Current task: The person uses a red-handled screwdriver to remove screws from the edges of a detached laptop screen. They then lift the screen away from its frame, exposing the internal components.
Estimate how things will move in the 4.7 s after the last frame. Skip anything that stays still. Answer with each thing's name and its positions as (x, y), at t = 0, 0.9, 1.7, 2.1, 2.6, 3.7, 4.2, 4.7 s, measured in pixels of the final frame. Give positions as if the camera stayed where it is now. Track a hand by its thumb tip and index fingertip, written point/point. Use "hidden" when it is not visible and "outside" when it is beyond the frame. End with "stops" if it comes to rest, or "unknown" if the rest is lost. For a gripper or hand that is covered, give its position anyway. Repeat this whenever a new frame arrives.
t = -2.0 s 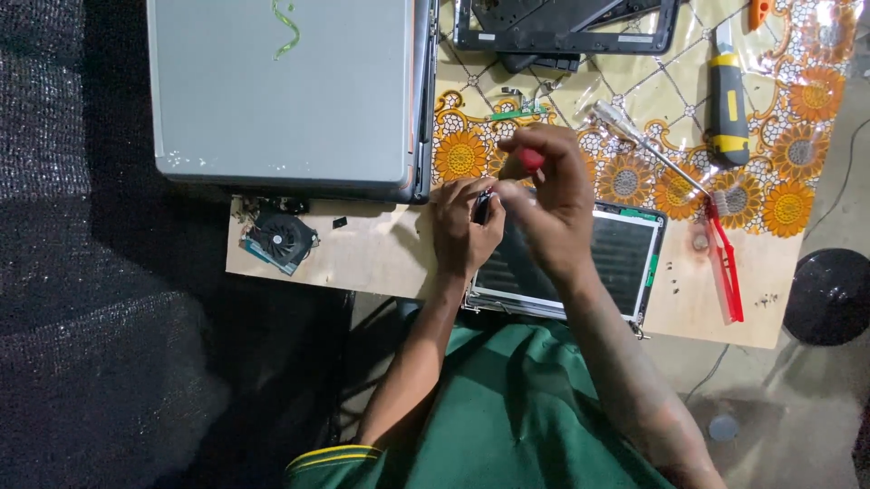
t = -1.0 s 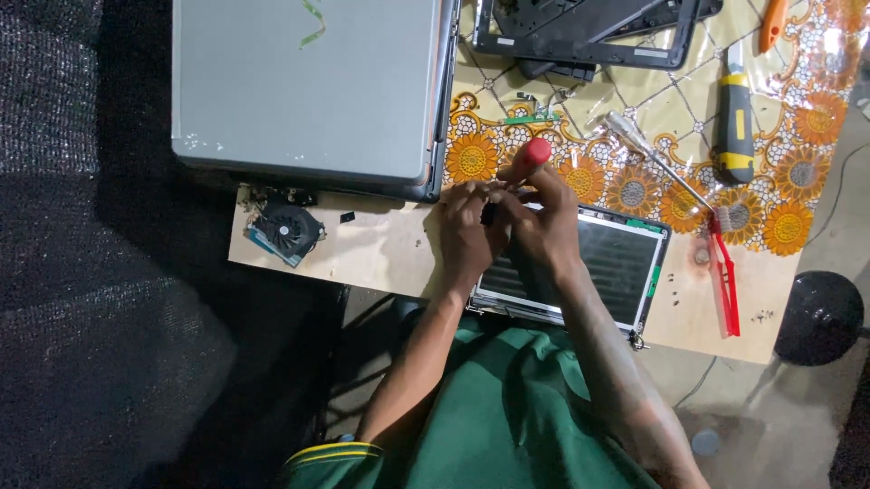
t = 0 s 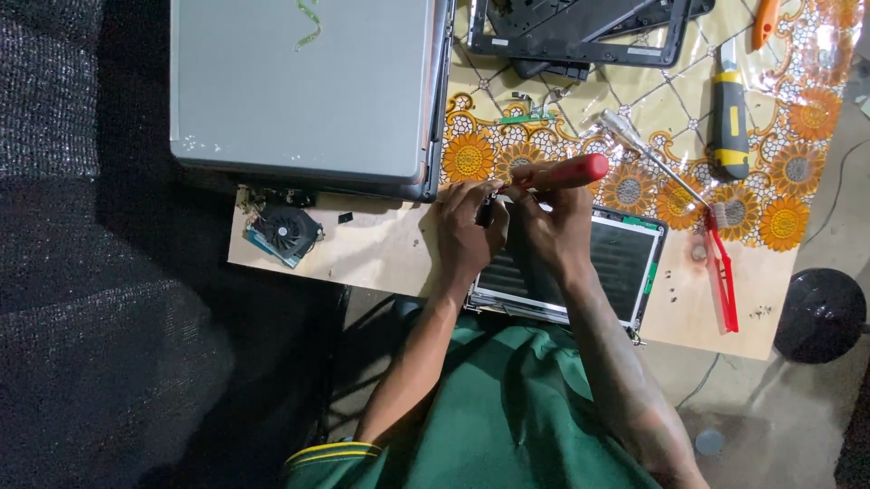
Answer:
red-handled screwdriver: (560, 174) (751, 258) (814, 376) (802, 362) (686, 337) (680, 345) (697, 340) (683, 339)
left hand: (499, 204)/(506, 186) (514, 196)/(511, 190) (667, 283)/(666, 285) (678, 279)/(679, 281) (511, 285)/(517, 266) (479, 312)/(486, 280) (481, 311)/(486, 280) (483, 306)/(486, 302)
right hand: (507, 186)/(524, 188) (648, 245)/(685, 217) (762, 376)/(782, 367) (750, 361)/(769, 359) (643, 357)/(667, 342) (651, 357)/(658, 335) (652, 354)/(663, 336) (646, 352)/(654, 336)

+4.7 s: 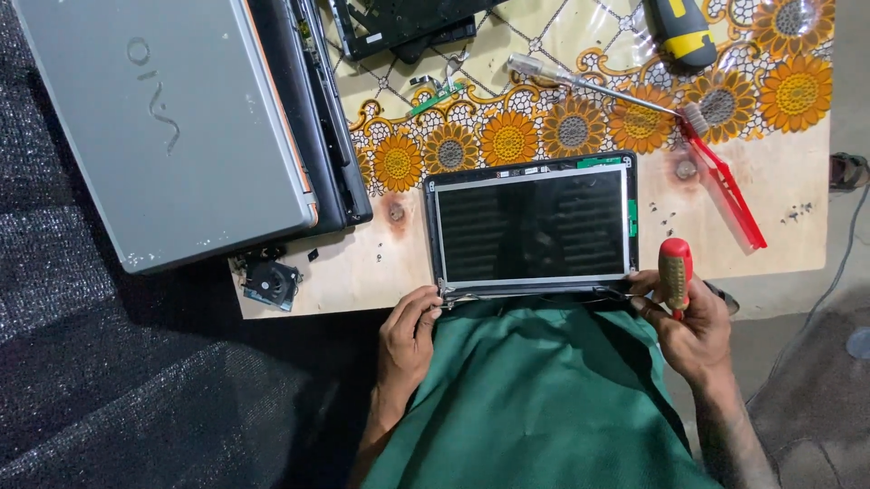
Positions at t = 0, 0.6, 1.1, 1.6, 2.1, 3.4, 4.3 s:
red-handled screwdriver: (676, 278) (681, 283) (675, 286) (687, 292) (685, 299) (690, 300) (657, 293)
left hand: (433, 307)/(440, 300) (430, 308)/(436, 302) (436, 311)/(443, 306) (433, 292)/(440, 298) (435, 270)/(438, 256) (452, 270)/(446, 240) (455, 256)/(449, 228)
right hand: (636, 303)/(639, 284) (647, 309)/(647, 291) (649, 311)/(646, 286) (637, 304)/(641, 291) (632, 295)/(642, 298) (643, 297)/(648, 286) (651, 294)/(657, 302)

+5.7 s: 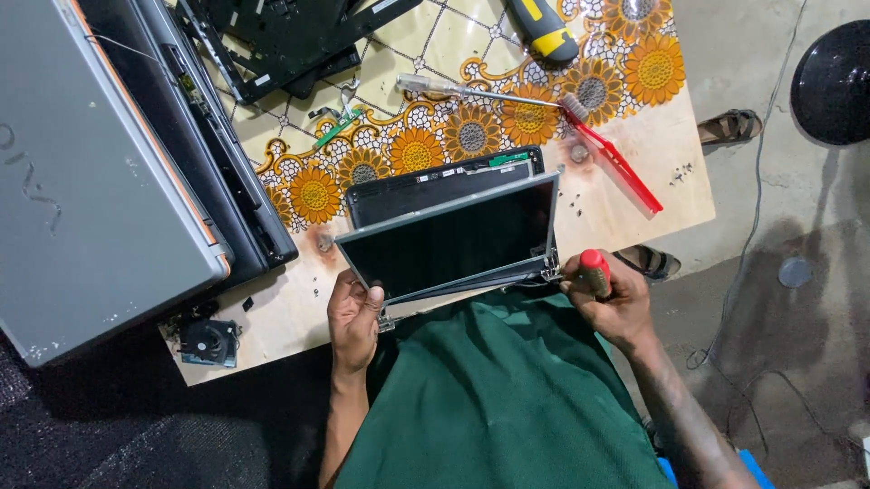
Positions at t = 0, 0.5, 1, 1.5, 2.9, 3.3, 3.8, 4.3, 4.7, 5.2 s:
red-handled screwdriver: (595, 274) (609, 269) (601, 271) (531, 328) (636, 281) (618, 287) (587, 342) (618, 294) (598, 286) (592, 286)
silver-edged laptop LCD panel: (453, 243) (466, 264) (462, 255) (461, 252) (453, 249) (460, 252) (456, 247) (456, 249) (452, 249) (423, 234)
left hand: (378, 290)/(369, 270) (372, 307)/(371, 298) (376, 304)/(372, 292) (378, 305)/(374, 294) (380, 295)/(373, 281) (380, 296)/(375, 285) (381, 298)/(375, 287) (382, 303)/(374, 289) (380, 300)/(373, 290) (363, 297)/(353, 284)
right hand: (558, 279)/(560, 277) (561, 277)/(569, 268) (558, 278)/(566, 268) (534, 300)/(551, 316) (573, 286)/(602, 309) (559, 290)/(582, 307) (550, 320)/(567, 345) (568, 286)/(593, 307) (553, 277)/(557, 266) (557, 277)/(559, 276)

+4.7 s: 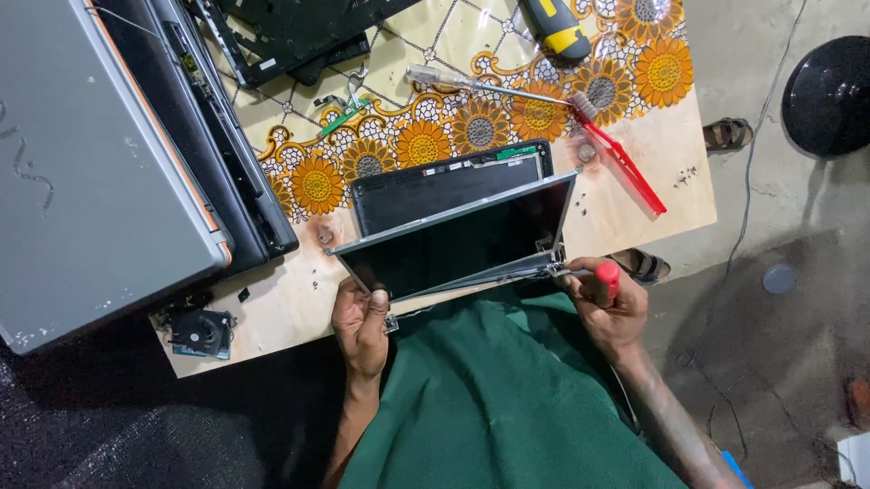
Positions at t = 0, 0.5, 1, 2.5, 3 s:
red-handled screwdriver: (605, 285) (599, 285) (598, 286) (599, 286) (552, 321)
silver-edged laptop LCD panel: (458, 244) (430, 228) (362, 222) (289, 181) (229, 191)
left hand: (383, 294)/(377, 283) (367, 290)/(357, 277) (306, 313)/(281, 299) (245, 338)/(202, 303) (170, 364)/(150, 315)
right hand: (560, 275)/(564, 264) (563, 276)/(566, 274) (566, 275)/(567, 276) (571, 294)/(583, 300) (556, 330)/(531, 315)

